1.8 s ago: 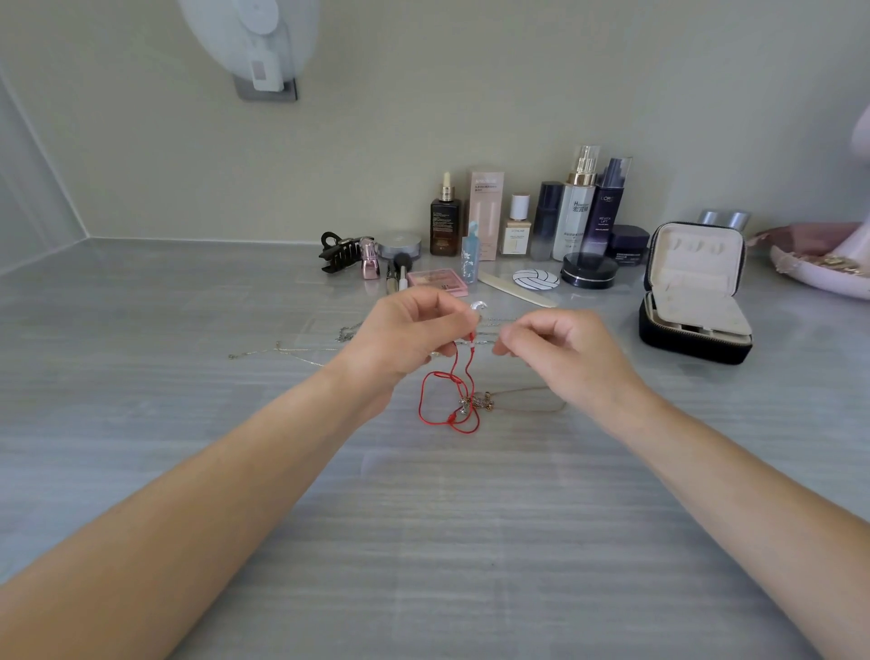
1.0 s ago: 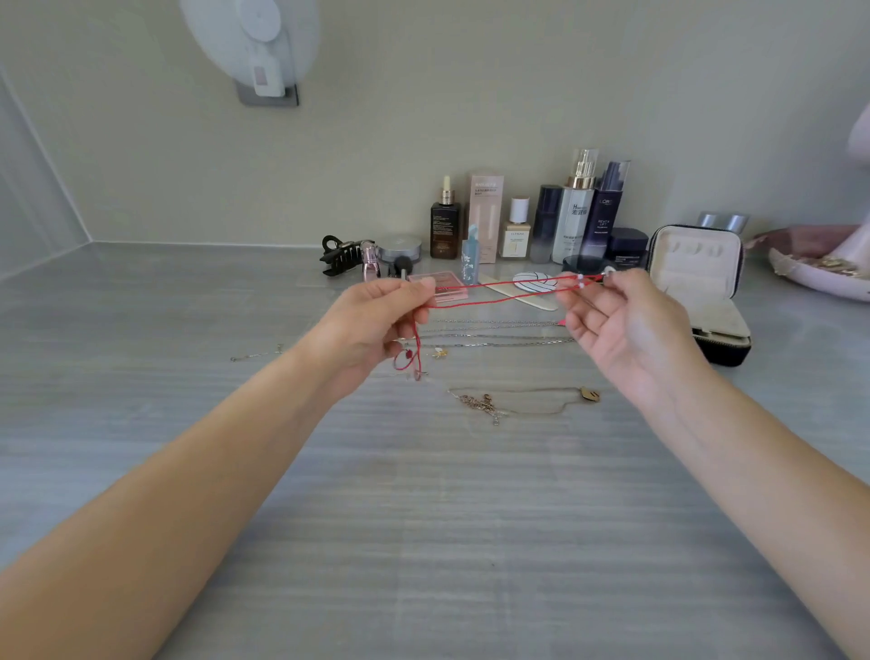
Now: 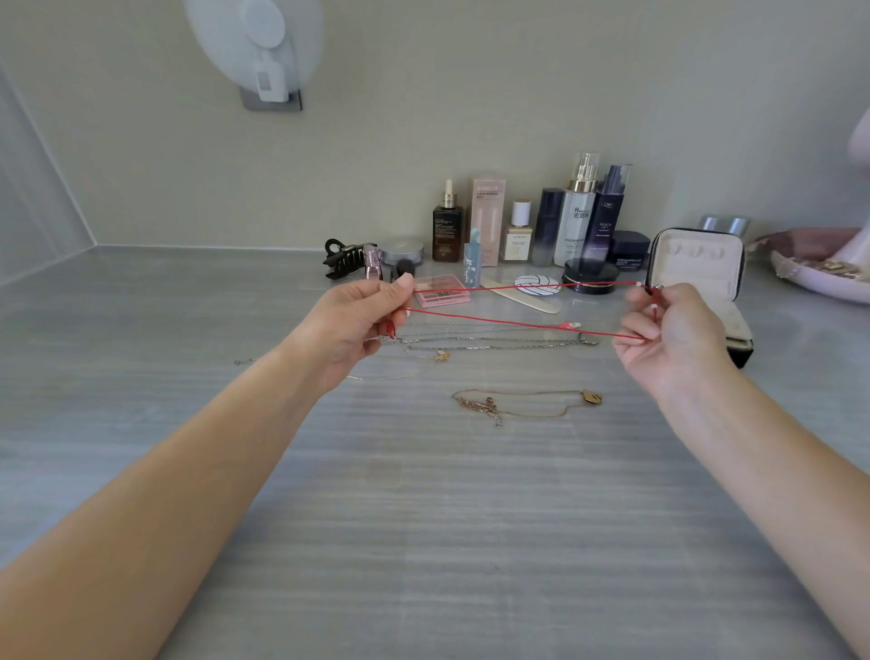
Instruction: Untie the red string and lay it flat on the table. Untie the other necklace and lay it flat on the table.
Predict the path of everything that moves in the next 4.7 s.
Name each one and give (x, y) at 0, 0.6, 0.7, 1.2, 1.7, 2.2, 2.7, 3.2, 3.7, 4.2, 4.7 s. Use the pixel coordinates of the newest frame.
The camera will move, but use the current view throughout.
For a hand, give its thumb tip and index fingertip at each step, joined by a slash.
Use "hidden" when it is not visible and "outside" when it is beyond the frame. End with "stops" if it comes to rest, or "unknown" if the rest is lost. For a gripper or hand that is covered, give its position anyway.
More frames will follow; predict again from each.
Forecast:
red string necklace: (510, 305) (460, 355) (458, 369) (490, 402) (488, 396) (481, 396) (480, 325) (478, 348) (484, 374) stops
thin silver chain necklace: (495, 415) (495, 415) (495, 415) (495, 415) (495, 415) (495, 415) (495, 415) (495, 415) (495, 415) (499, 400) (488, 388)
left hand: (415, 275)/(418, 309) (450, 285)/(453, 309) (460, 289)/(461, 319) (495, 322)/(488, 347) (475, 317)/(466, 340) (479, 315)/(469, 339) (396, 272)/(394, 296) (390, 325)/(369, 343) (395, 380)/(368, 374) (485, 393)/(480, 391) (480, 352)/(477, 356)
right hand: (645, 303)/(647, 297) (493, 405)/(498, 411) (473, 451)/(482, 455) (458, 393)/(461, 377) (459, 370)/(455, 375) (492, 316)/(474, 349) (535, 301)/(516, 351) (578, 348)/(580, 352) (590, 351)/(599, 346) (490, 405)/(493, 398) (491, 389)/(484, 391)

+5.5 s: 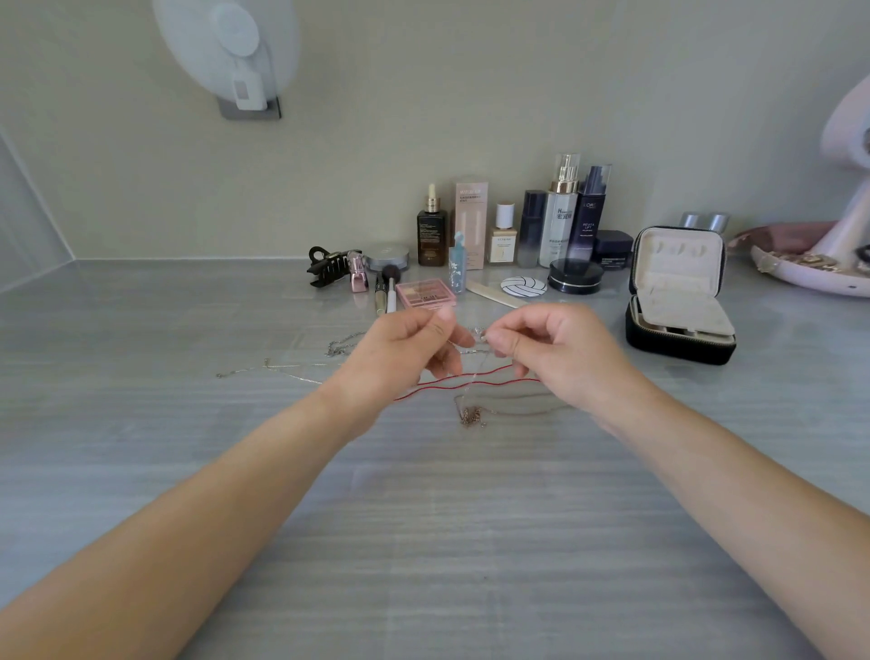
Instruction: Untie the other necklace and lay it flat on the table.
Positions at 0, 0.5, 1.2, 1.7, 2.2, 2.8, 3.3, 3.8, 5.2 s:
thin silver chain necklace: (478, 347) (478, 344) (475, 339) (480, 351) (497, 332) (506, 319) (489, 324) (514, 322) (500, 322)
left hand: (458, 310)/(472, 341) (469, 327)/(466, 344) (465, 325)/(476, 345) (470, 342)/(473, 351) (476, 334)/(491, 351) (479, 338)/(490, 340) (461, 315)/(470, 318) (489, 342)/(494, 349) (444, 308)/(430, 338)
right hand: (482, 332)/(483, 338) (492, 311)/(486, 327) (487, 325)/(491, 322) (485, 349)/(479, 349) (527, 294)/(526, 294) (552, 263)/(545, 271) (536, 277)/(527, 285) (546, 260)/(542, 266) (586, 245)/(582, 250)

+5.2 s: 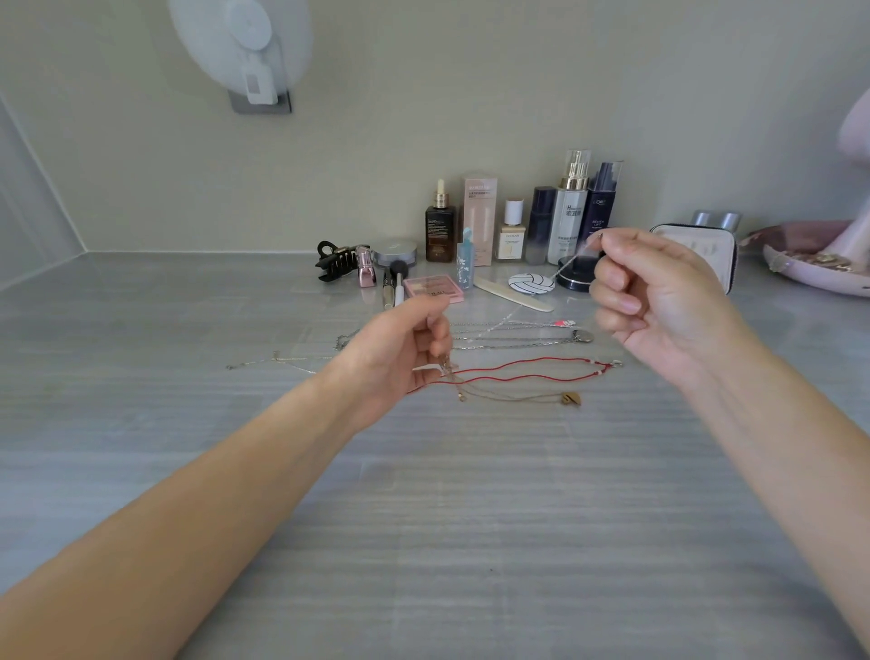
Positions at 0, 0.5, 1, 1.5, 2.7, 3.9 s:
thin silver chain necklace: (510, 317) (483, 355) (514, 343) (514, 361) (550, 314) (514, 371)
gold pendant necklace: (506, 396) (508, 407) (520, 404) (518, 407) (527, 400) (505, 405)
left hand: (453, 302)/(439, 332) (494, 330)/(490, 348) (488, 351)/(505, 351) (474, 364)/(477, 368) (431, 372)/(431, 386) (527, 380)/(524, 347)
right hand: (597, 241)/(593, 246) (477, 355)/(482, 362) (524, 308)/(535, 336) (510, 344)/(506, 364) (595, 257)/(598, 274) (509, 321)/(496, 336)

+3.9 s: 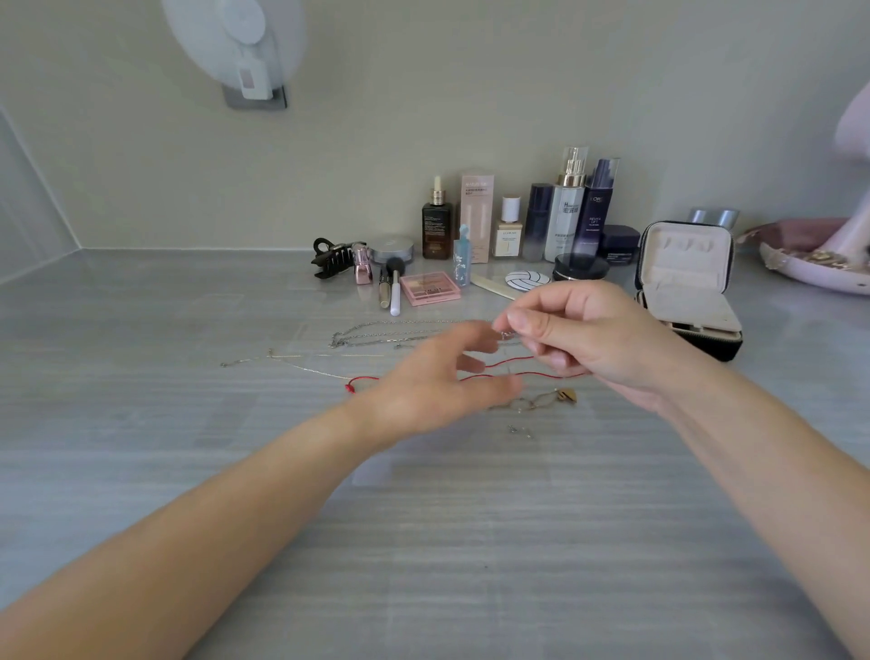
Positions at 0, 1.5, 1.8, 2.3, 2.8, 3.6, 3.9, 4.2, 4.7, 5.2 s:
thin silver chain necklace: (510, 367) (470, 297) (472, 317) (457, 307) (473, 316) (476, 302) (484, 297) (502, 315) (511, 402) (497, 382)
left hand: (522, 377)/(520, 344) (420, 272)/(424, 307) (448, 300)/(454, 324) (440, 287)/(431, 311) (455, 310)/(459, 323) (452, 300)/(446, 331) (456, 291)/(455, 322) (477, 332)/(472, 340) (500, 369)/(493, 368) (492, 364)/(495, 380)
right hand: (504, 318)/(491, 333) (537, 304)/(534, 303) (542, 295)/(541, 296) (536, 288)/(534, 292) (535, 288)/(533, 290) (562, 264)/(574, 289) (549, 257)/(599, 290) (571, 256)/(630, 291) (510, 422)/(510, 413) (500, 351)/(503, 363)

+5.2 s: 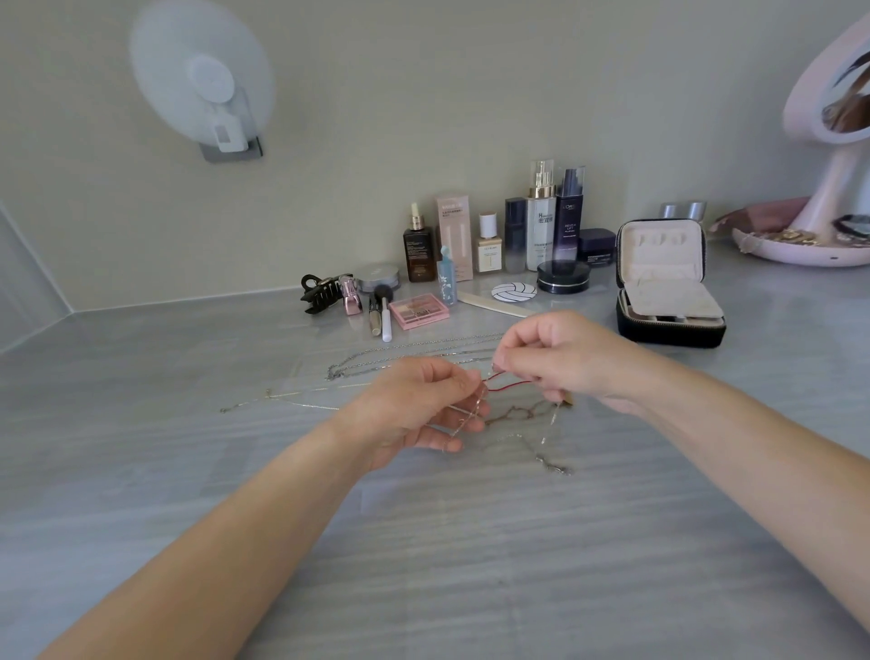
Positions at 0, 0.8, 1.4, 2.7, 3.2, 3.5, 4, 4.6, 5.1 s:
thin silver chain necklace: (492, 395) (505, 408) (501, 413) (492, 413) (488, 409) (489, 412) (487, 418) (491, 405) (487, 408)
left hand: (484, 378)/(490, 393) (474, 383)/(493, 385) (473, 363)/(480, 373) (477, 369)/(477, 373) (472, 371)/(472, 369) (482, 377)/(483, 383) (481, 387)/(486, 393) (482, 399)/(484, 399) (483, 383)/(484, 386)
right hand: (491, 364)/(495, 376) (501, 367)/(508, 373) (509, 373)/(510, 380) (483, 381)/(486, 381) (477, 386)/(480, 384) (483, 378)/(482, 385) (488, 390)/(485, 396) (488, 364)/(485, 365) (480, 379)/(478, 382)

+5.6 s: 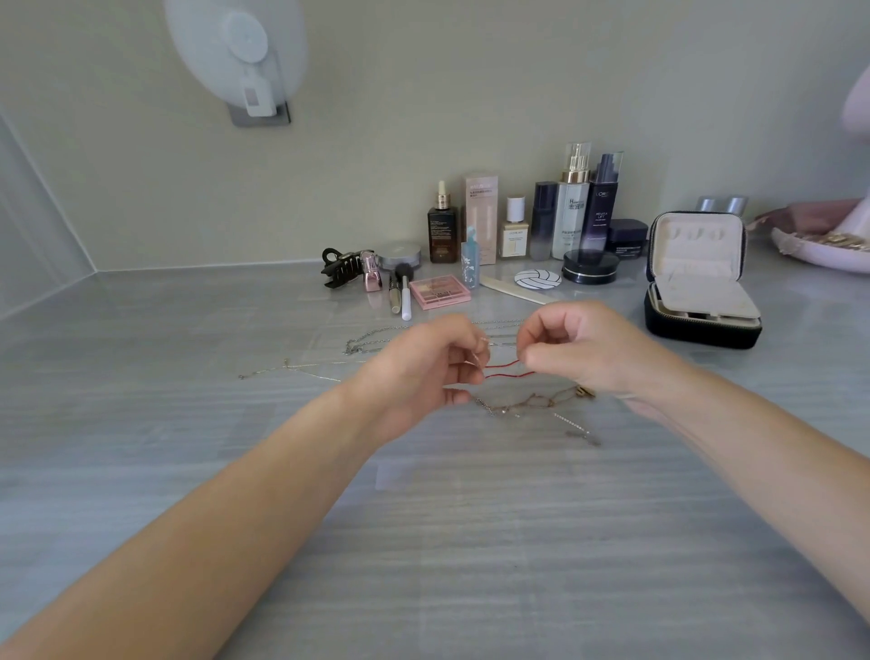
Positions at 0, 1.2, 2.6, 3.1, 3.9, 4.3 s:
thin silver chain necklace: (510, 388) (486, 377) (505, 348) (491, 265) (543, 378) (541, 416)
left hand: (482, 347)/(484, 352) (462, 305)/(460, 322) (506, 312)/(503, 322) (492, 284)/(495, 314) (456, 363)/(448, 381) (447, 402)/(428, 422)
right hand: (514, 360)/(514, 356) (514, 376)/(525, 378) (496, 308)/(498, 339) (504, 243)/(510, 250) (650, 361)/(648, 377) (657, 398)/(683, 428)

